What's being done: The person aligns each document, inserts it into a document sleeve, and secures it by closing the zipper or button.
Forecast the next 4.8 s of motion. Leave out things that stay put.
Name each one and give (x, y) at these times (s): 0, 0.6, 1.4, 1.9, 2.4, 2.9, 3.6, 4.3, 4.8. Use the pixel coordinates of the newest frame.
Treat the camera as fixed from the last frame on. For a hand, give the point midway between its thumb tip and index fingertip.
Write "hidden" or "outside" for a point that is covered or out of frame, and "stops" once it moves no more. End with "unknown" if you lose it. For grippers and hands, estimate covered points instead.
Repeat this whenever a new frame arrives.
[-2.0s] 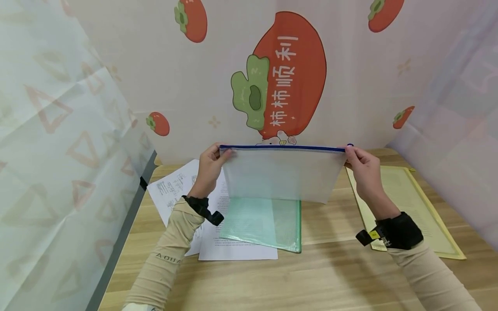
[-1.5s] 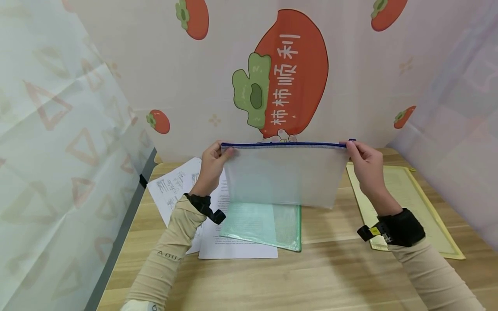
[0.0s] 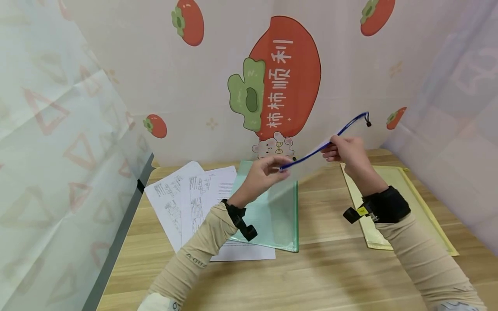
clear sleeve with blue zipper: (317, 164) (328, 192) (326, 214) stops
printed text document: (236, 216) (236, 216) (236, 216) (236, 216) (236, 216) (228, 215) (194, 200) (175, 184) (200, 163)
left hand: (286, 168) (265, 182) (245, 186) (215, 186) (199, 193) (210, 197) (174, 189) (152, 174) (186, 168)
right hand: (325, 142) (321, 157) (297, 200) (290, 198) (266, 193) (248, 200) (239, 194) (209, 184) (236, 161)

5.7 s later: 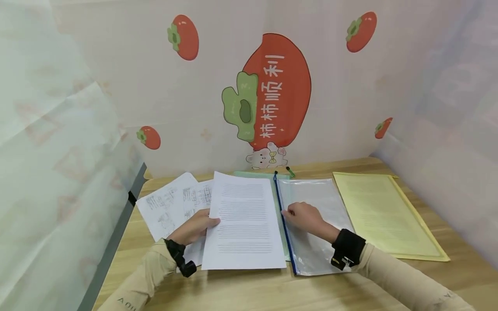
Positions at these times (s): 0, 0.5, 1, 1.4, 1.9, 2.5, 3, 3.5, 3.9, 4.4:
clear sleeve with blue zipper: (317, 223) (317, 222) (317, 222) (316, 221) (313, 223) (309, 224) (302, 223) (303, 222) (303, 224) (297, 224)
printed text document: (244, 220) (244, 225) (248, 226) (245, 227) (249, 222) (252, 221) (273, 223) (284, 221) (286, 223) (292, 225)
left hand: (219, 216) (220, 218) (224, 218) (223, 219) (226, 215) (233, 214) (254, 222) (261, 224) stops
right hand: (284, 219) (287, 227) (287, 225) (289, 222) (282, 225) (274, 224) (269, 223) (270, 223) (270, 225) (265, 224)

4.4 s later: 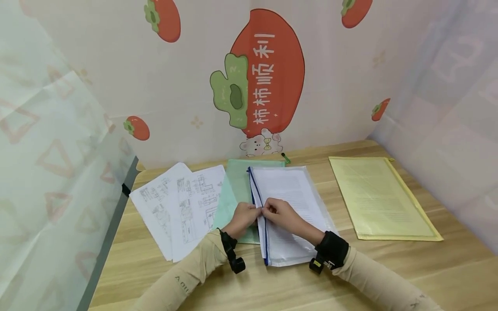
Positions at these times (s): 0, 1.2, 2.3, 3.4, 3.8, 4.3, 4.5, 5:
clear sleeve with blue zipper: (293, 213) (290, 212) (293, 213) (297, 163) (278, 171) (273, 166) (276, 156) hidden
printed text document: (287, 213) (289, 212) (291, 213) (296, 165) (278, 172) (273, 166) (276, 157) hidden
left hand: (254, 215) (251, 214) (246, 168) (233, 137) (225, 144) (224, 141) (236, 126) unknown
right hand: (260, 214) (259, 216) (270, 254) (346, 141) (335, 147) (323, 146) (306, 135) unknown

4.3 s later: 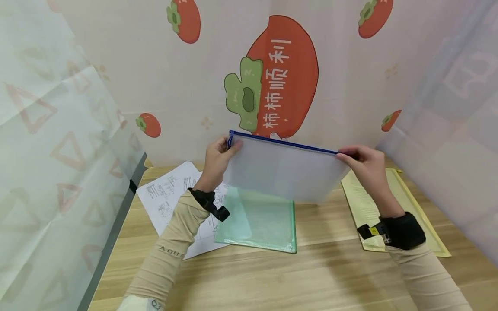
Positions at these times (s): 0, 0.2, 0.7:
clear sleeve with blue zipper: (284, 170) (288, 161) hidden
printed text document: (284, 171) (288, 162) hidden
left hand: (236, 143) (251, 129) unknown
right hand: (335, 153) (319, 142) unknown

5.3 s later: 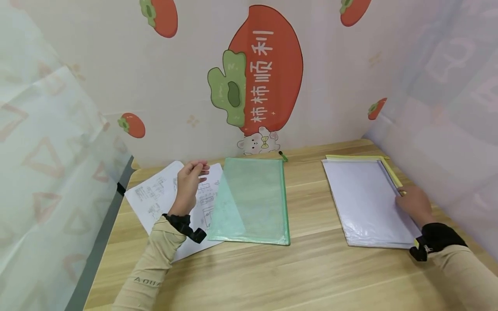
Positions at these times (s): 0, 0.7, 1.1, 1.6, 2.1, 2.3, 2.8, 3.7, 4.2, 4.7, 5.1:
green zipper sleeve: (251, 200) (251, 200) (251, 200) (251, 200) (267, 203) (272, 209) (286, 193) (274, 174) (269, 174) stops
left hand: (199, 163) (233, 150) (254, 159) (261, 165) (262, 167) (262, 170) (252, 152) (221, 159) (217, 157) (217, 153) (222, 152)
right hand: (399, 194) (334, 187) (297, 233) (285, 256) (303, 235) (305, 232) (323, 194) (324, 158) (325, 154) (303, 154) (303, 173)

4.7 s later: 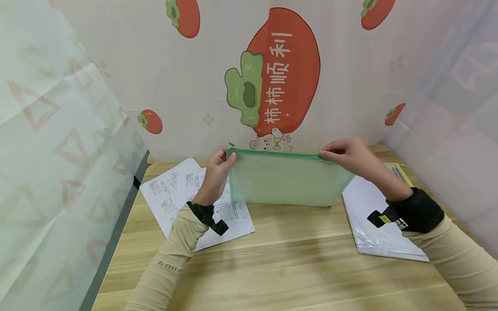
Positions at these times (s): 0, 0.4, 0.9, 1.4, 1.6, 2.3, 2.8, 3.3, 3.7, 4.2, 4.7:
green zipper sleeve: (288, 179) (287, 181) (298, 182) (299, 194) (298, 200) (286, 187) (286, 195) stops
technical drawing sheet: (216, 205) (216, 205) (216, 205) (216, 205) (216, 205) (216, 205) (216, 205) (214, 205) (214, 206) (208, 196) (222, 213)
left hand: (232, 153) (236, 152) (246, 147) (245, 148) (251, 151) (251, 170) (212, 178) (183, 204) (185, 202) (180, 186) (194, 202)
right hand: (317, 157) (317, 177) (318, 182) (296, 196) (288, 199) (294, 185) (279, 203) (274, 206) (271, 206) (269, 204) (265, 205)

